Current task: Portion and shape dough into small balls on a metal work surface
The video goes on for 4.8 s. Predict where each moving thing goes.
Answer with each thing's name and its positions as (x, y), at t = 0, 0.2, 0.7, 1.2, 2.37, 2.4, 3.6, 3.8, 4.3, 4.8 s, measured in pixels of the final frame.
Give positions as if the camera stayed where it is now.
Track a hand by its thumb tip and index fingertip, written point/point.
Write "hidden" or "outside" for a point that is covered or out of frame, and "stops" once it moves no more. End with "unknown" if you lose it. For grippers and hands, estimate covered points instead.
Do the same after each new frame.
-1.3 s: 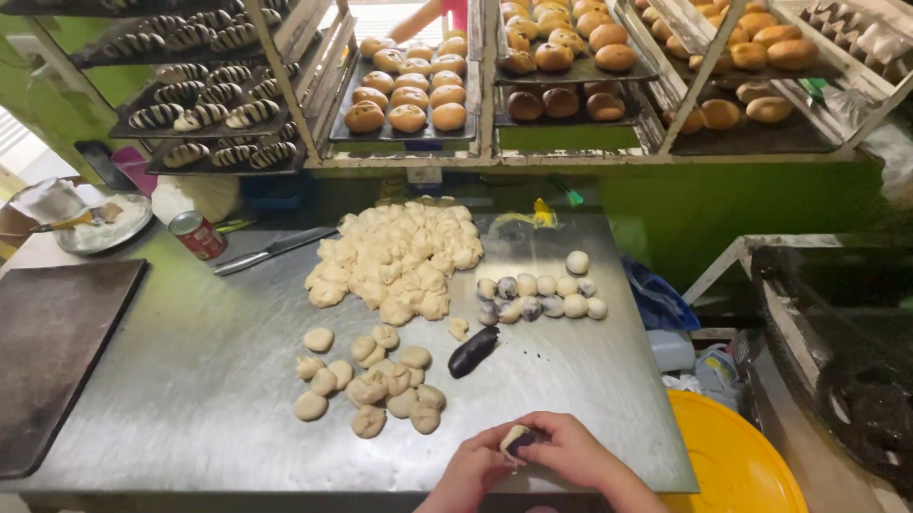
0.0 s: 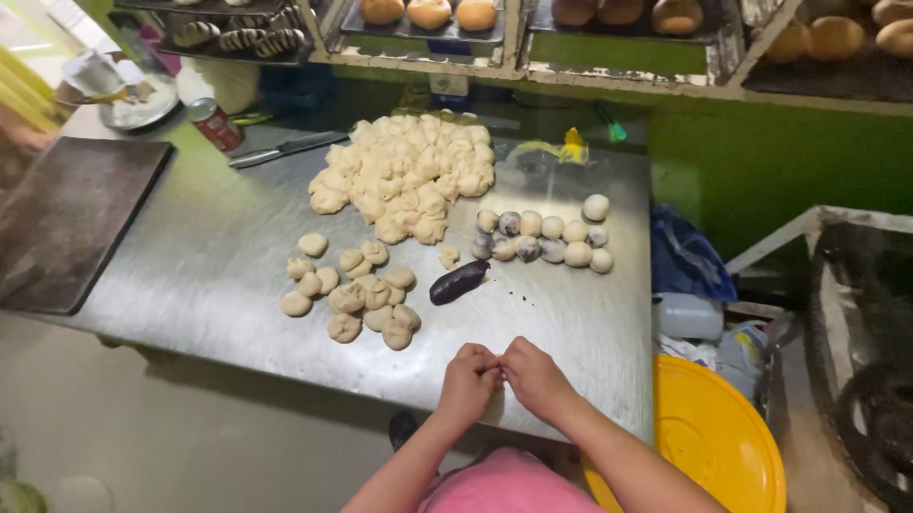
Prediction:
dough piece with dark filling: (498, 370) (495, 362) (501, 359) (409, 292) hidden hidden hidden hidden hidden hidden
small lump of purple filling: hidden hidden hidden hidden (635, 395) (636, 396) (600, 356) (589, 363) (498, 365) (481, 350)
flattened dough piece: hidden hidden hidden hidden hidden hidden (457, 159) (488, 308) (488, 369) (475, 349)
left hand: (493, 372)/(502, 368) (491, 367)/(489, 358) (506, 370)/(496, 352) (407, 300)/(410, 295) (489, 216)/(486, 213) (496, 211)/(493, 212) (457, 149)/(460, 141) (495, 291)/(490, 293) (484, 386)/(496, 354) (468, 340)/(476, 329)
right hand: (502, 366)/(497, 367) (505, 362)/(504, 359) (509, 368)/(510, 371) (462, 289)/(461, 259) (649, 368)/(628, 381) (657, 366)/(631, 390) (600, 368)/(607, 340) (588, 378)/(600, 342) (489, 385)/(487, 350) (485, 375)/(489, 328)

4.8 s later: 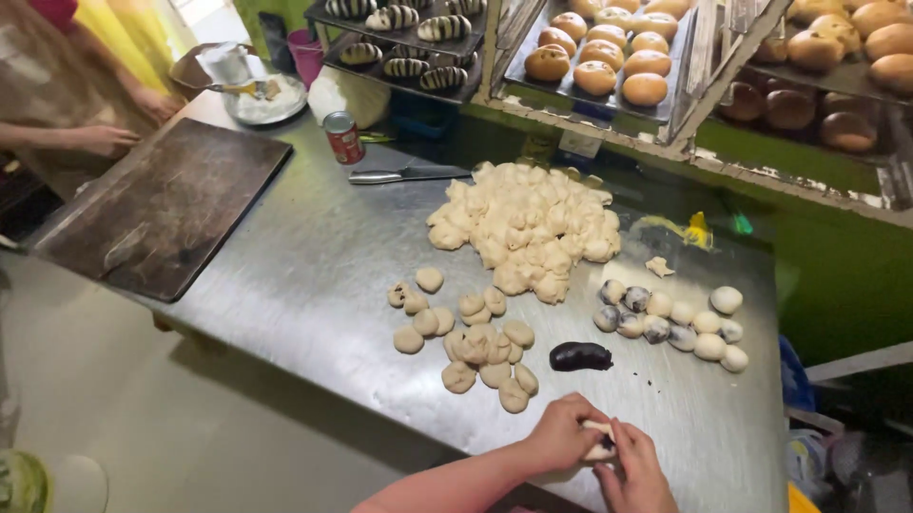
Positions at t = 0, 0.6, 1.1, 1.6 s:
flattened dough piece: (599, 439) (640, 466) (642, 457) (655, 461)
left hand: (598, 430)/(609, 420) (645, 472)/(639, 469) (631, 454)/(625, 457) (663, 465)/(656, 454)
right hand: (599, 468)/(614, 417) (644, 471)/(635, 460) (658, 459)/(651, 452) (639, 387)/(634, 360)

